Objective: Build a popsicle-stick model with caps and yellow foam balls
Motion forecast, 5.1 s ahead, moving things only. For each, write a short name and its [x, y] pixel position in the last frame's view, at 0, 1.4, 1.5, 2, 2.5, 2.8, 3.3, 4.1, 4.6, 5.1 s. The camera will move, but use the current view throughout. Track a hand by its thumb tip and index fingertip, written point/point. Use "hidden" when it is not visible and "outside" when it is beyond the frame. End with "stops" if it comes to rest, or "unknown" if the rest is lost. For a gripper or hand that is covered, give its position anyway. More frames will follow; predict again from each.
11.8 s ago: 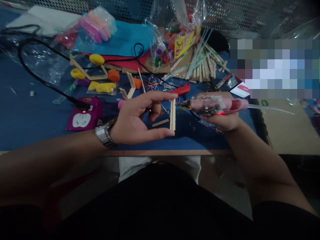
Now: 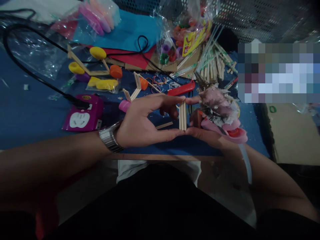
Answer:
pink hot glue gun: [223, 115] [216, 112] [218, 114] [223, 118] [227, 102] [230, 93] [229, 96] [206, 113] stops
glued popsicle-stick panel: [182, 116] [181, 113] [181, 113] [181, 112] [176, 104] [181, 120] [181, 120] [182, 113] stops
short wooden popsicle stick: [185, 115] [184, 113] [185, 113] [189, 113] [191, 108] [192, 106] [192, 103] hidden hidden hidden
left hand: [187, 141]/[190, 104] [184, 135]/[188, 101] [183, 134]/[187, 101] [185, 135]/[189, 102] [180, 125]/[180, 94] [181, 141]/[188, 109] [179, 141]/[187, 110] [183, 128]/[185, 103] stops
right hand: [180, 134]/[185, 104] [180, 134]/[187, 102] [180, 133]/[188, 106] [187, 129]/[192, 111] unknown

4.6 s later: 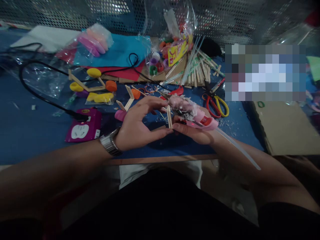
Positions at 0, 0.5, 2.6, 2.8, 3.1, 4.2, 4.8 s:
pink hot glue gun: [192, 113] [192, 112] [195, 106] [196, 105] [196, 106] [192, 109] [195, 106]
left hand: [172, 130]/[171, 107] [173, 131]/[172, 107] [174, 140]/[175, 110] [173, 137]/[176, 110] stops
right hand: [170, 126]/[177, 126] [170, 126]/[173, 122] [173, 120]/[175, 117] [174, 119]/[176, 117] [174, 119]/[174, 114] [173, 123]/[178, 116] [172, 119]/[180, 115]

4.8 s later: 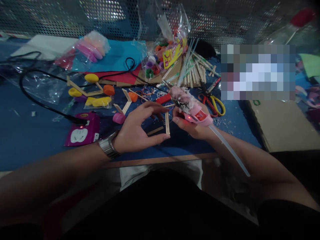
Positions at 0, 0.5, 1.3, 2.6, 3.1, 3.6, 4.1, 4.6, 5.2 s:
pink hot glue gun: [190, 107] [193, 104] [196, 99] [187, 110] [189, 106] [194, 102] [196, 100] [197, 99] [199, 97]
right hand: [169, 120]/[177, 116] [169, 117]/[181, 114] [171, 111]/[182, 108] [167, 123]/[175, 113] [170, 121]/[178, 108] [172, 116]/[181, 107] [173, 111]/[182, 106] [174, 110]/[183, 106] [175, 108]/[186, 105]

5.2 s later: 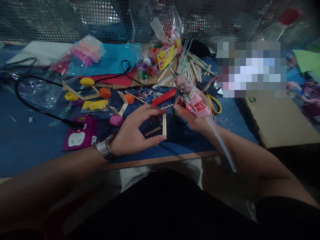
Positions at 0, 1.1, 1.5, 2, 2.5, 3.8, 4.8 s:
pink hot glue gun: [193, 97] [197, 108] [193, 114] [192, 118] stops
glued popsicle-stick panel: [165, 125] [149, 109] [152, 113] [153, 114] stops
short wooden popsicle stick: [167, 107] [155, 88] [155, 91] [155, 93] stops
left hand: [168, 138]/[168, 114] [154, 129]/[151, 96] [156, 136]/[152, 97] [157, 137]/[153, 100] stops
right hand: [170, 109]/[181, 105] [186, 127]/[177, 117] [183, 134]/[174, 124] [182, 135]/[178, 130] [183, 134]/[172, 130] [185, 135]/[168, 128] [186, 134]/[168, 127]

